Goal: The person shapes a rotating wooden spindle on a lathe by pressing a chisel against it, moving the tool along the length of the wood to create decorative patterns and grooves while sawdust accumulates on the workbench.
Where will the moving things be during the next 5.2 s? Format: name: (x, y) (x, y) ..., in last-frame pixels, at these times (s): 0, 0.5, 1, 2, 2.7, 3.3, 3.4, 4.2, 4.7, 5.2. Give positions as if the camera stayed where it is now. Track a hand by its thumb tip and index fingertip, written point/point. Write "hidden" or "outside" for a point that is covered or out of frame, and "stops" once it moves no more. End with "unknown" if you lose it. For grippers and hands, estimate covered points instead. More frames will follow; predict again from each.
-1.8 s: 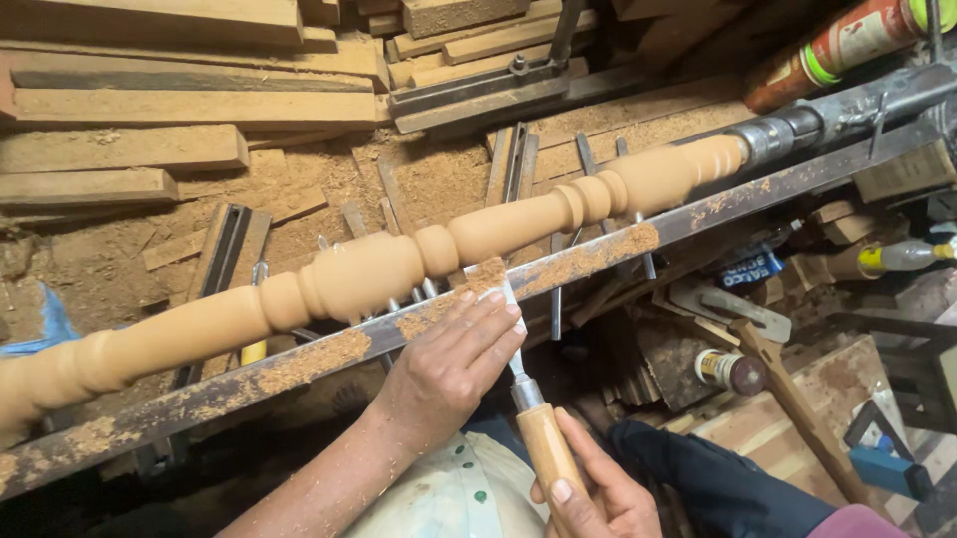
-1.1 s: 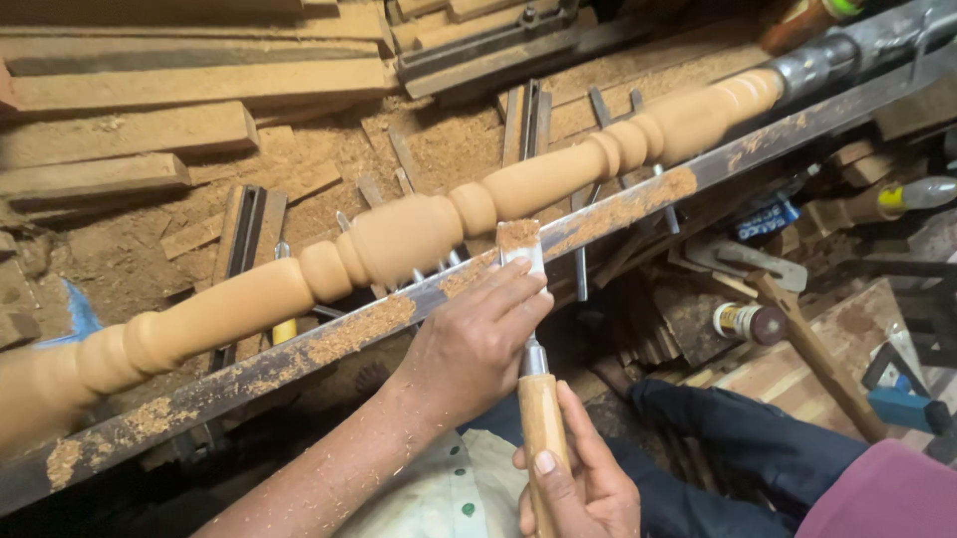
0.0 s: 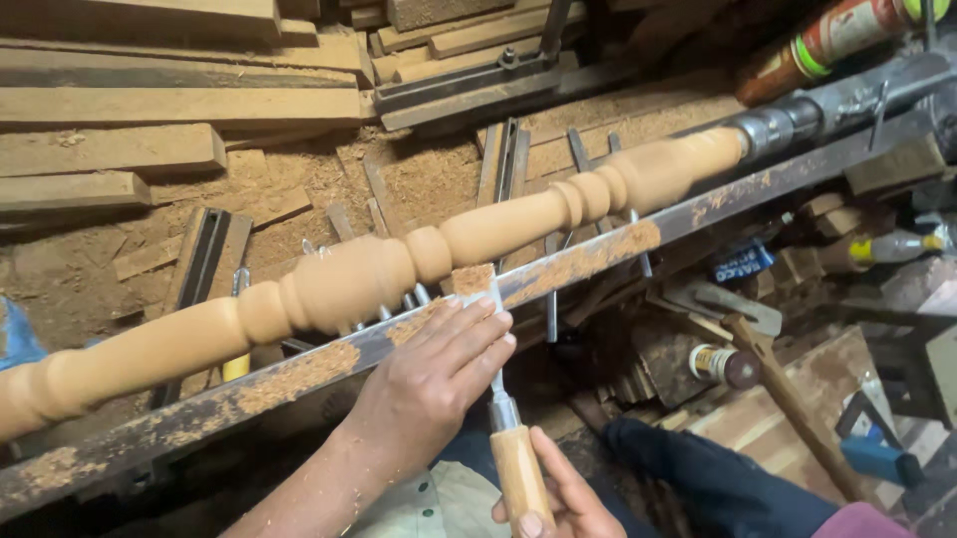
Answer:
wide flat chisel with wooden handle: (504, 411) (540, 398) (567, 381) (497, 426) (290, 499) (269, 513) (267, 513) (246, 523) (236, 529) (234, 528)
left hand: (480, 380)/(507, 340) (515, 361)/(534, 324) (547, 342)/(563, 305) (512, 449)/(530, 427) (223, 485)/(239, 450) (213, 484)/(229, 443) (209, 485)/(226, 445) (189, 491)/(204, 452) (179, 498)/(192, 457) (179, 498)/(197, 455)
right hand: (523, 513)/(537, 436) (580, 506)/(571, 426) (609, 474)/(595, 406) unknown

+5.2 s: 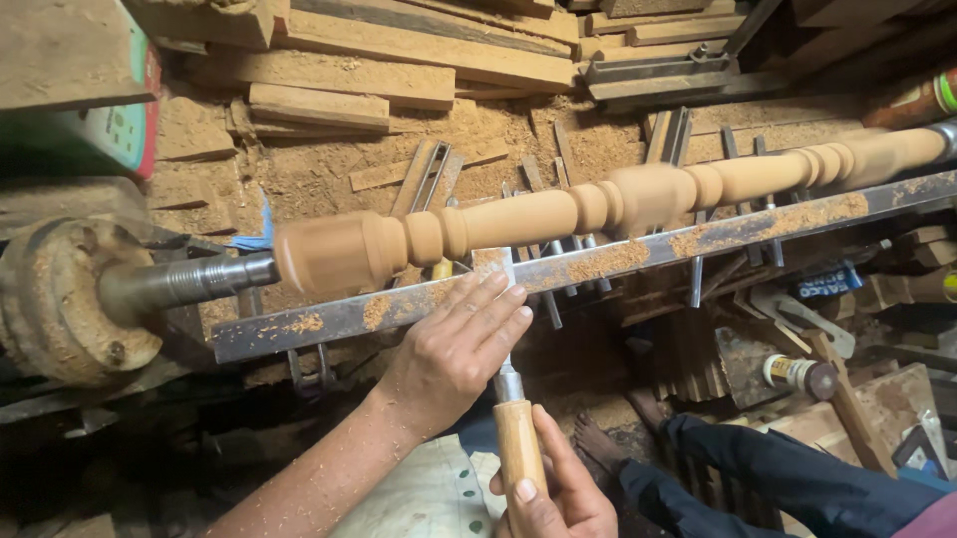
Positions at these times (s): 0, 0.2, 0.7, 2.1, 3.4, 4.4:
wide flat chisel with wooden handle: (508, 384) (514, 383) (526, 381) (514, 384) (483, 285) (479, 252)
left hand: (501, 342)/(521, 309) (507, 342)/(526, 309) (523, 337)/(543, 306) (505, 335)/(524, 305) (379, 487)/(404, 431) (525, 411)/(543, 380)
right hand: (523, 486)/(536, 411) (529, 484)/(542, 411) (544, 483)/(553, 408) (527, 487)/(539, 410) (484, 288)/(495, 288) (531, 451)/(537, 427)

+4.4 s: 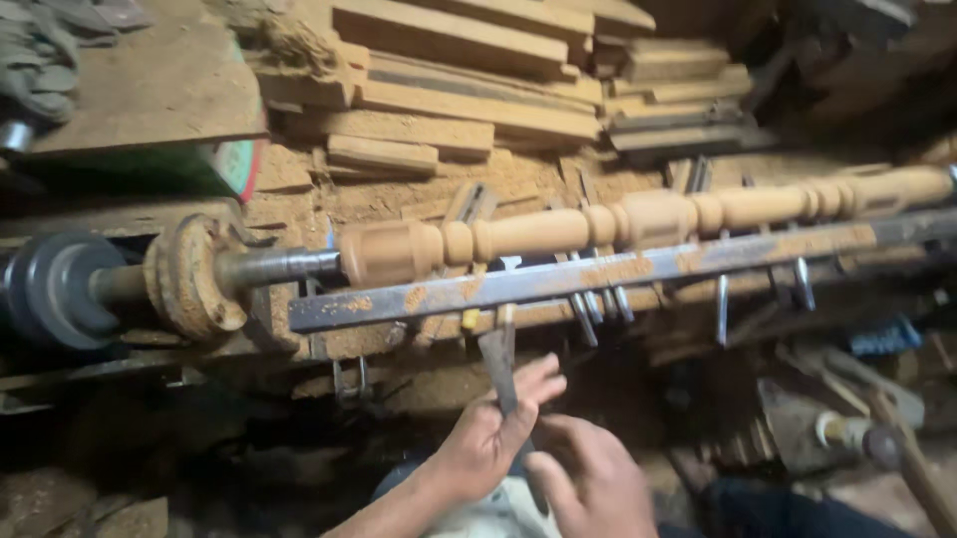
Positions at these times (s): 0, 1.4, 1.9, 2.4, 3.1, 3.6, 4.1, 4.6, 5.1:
narrow all-steel chisel: hidden hidden (553, 373) (537, 320) (510, 357) (494, 369) (479, 374) (463, 378) (481, 374)
right hand: (546, 449)/(553, 428) (591, 299)/(588, 283) (602, 399)/(578, 364) (585, 352)/(553, 320) (549, 415)/(535, 372) (521, 433)/(520, 384) (498, 447)/(502, 397) (470, 451)/(481, 400) (504, 450)/(507, 400)

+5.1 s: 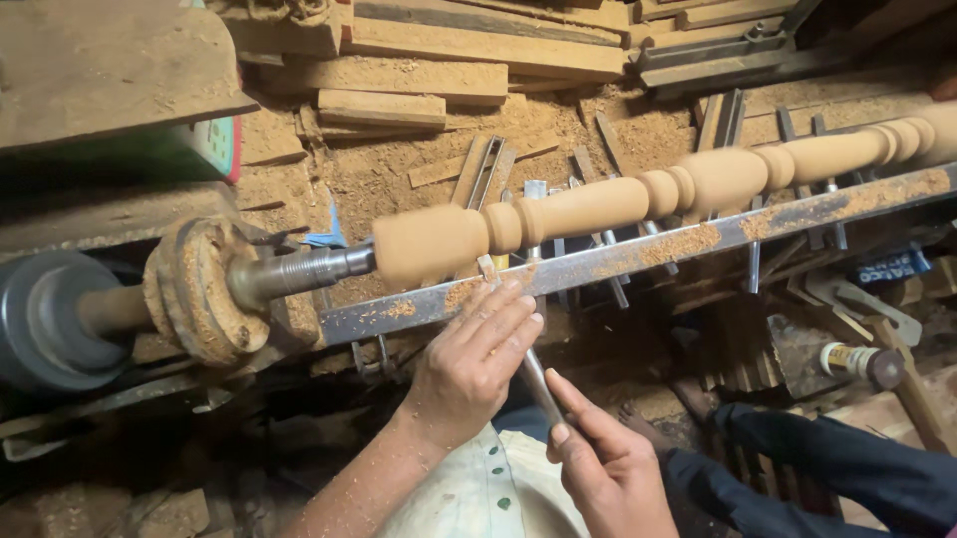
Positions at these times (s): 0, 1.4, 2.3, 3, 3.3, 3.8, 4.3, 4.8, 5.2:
narrow all-steel chisel: (531, 363) (569, 329) (571, 314) (571, 311) (571, 309) (572, 313) (572, 311) stops
left hand: (506, 348)/(532, 318) (545, 325)/(547, 297) (545, 313)/(544, 288) stops
right hand: (559, 437)/(554, 382) (624, 368)/(593, 328) (625, 346)/(596, 309) (626, 342)/(598, 306) (628, 343)/(599, 307) (633, 349)/(601, 311) (628, 344)/(601, 307) stops

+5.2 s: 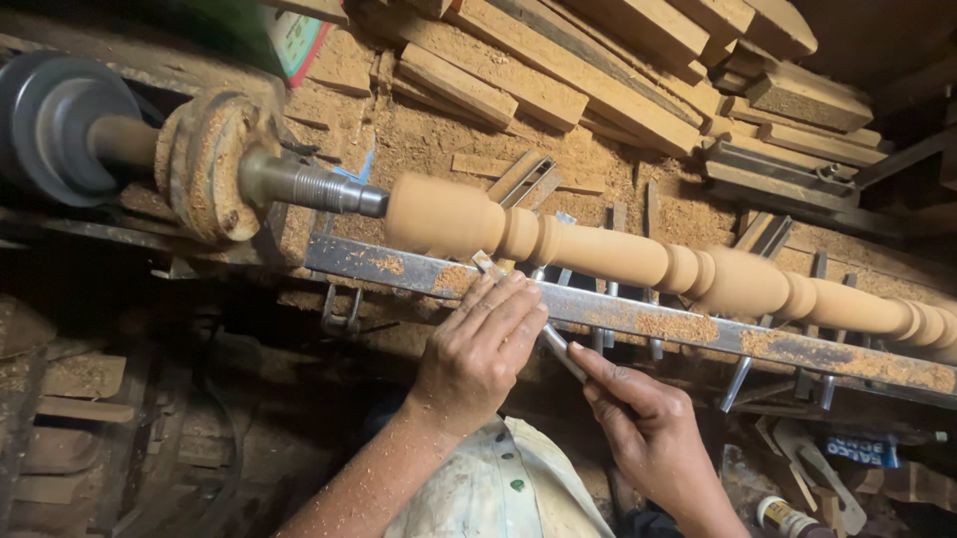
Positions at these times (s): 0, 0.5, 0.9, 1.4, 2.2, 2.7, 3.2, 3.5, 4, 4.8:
narrow all-steel chisel: (552, 338) (552, 339) (557, 341) (526, 361) (489, 367) (480, 369) (594, 432) (600, 378) (596, 358) (621, 386)
left hand: (527, 330)/(536, 307) (528, 333)/(540, 308) (534, 334)/(546, 308) (511, 337)/(525, 321) (480, 337)/(496, 330) (470, 341)/(487, 333) (532, 419)/(575, 407) (610, 399)/(649, 381) (627, 366)/(662, 352) (637, 368)/(672, 363)
right hand: (591, 396)/(580, 349) (593, 402)/(579, 352) (604, 401)/(584, 358) (550, 439)/(548, 388) (484, 448)/(504, 397) (469, 450)/(492, 402) (553, 490)/(564, 444) (538, 408)/(580, 381) (532, 395)/(572, 367) (574, 460)/(598, 407)

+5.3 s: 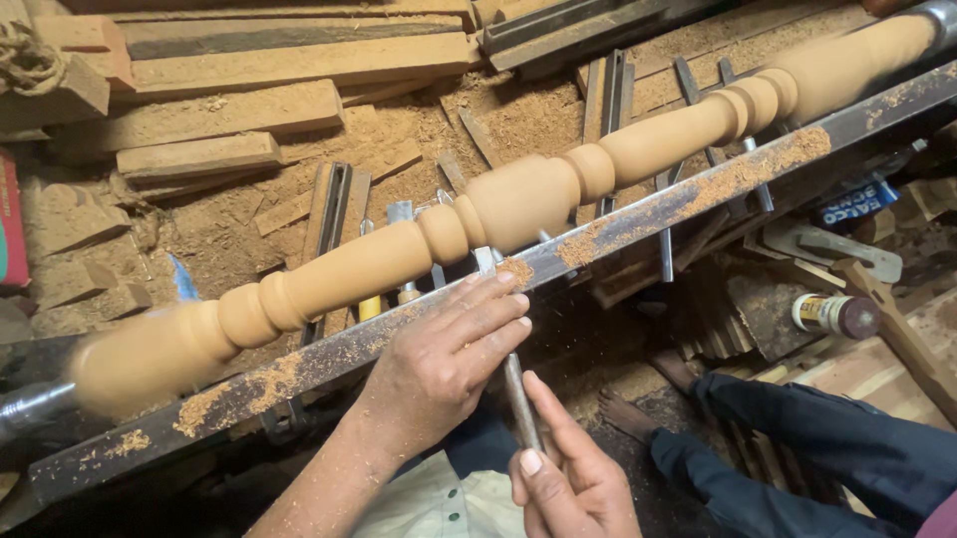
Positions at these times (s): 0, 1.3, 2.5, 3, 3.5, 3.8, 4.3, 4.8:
narrow all-steel chisel: (511, 363) (531, 356) (448, 360) (442, 368) (431, 349) stops
left hand: (495, 351)/(519, 325) (506, 343)/(530, 317) (473, 348)/(495, 327) (482, 361)/(495, 353) (469, 345)/(485, 339) (465, 340)/(482, 335) (471, 335)/(478, 332) (472, 333)/(477, 330)
right hand: (526, 463)/(526, 383) (566, 446)/(554, 373) (418, 446)/(478, 373) (411, 444)/(472, 386) (395, 424)/(457, 369) (394, 419)/(456, 363) stops

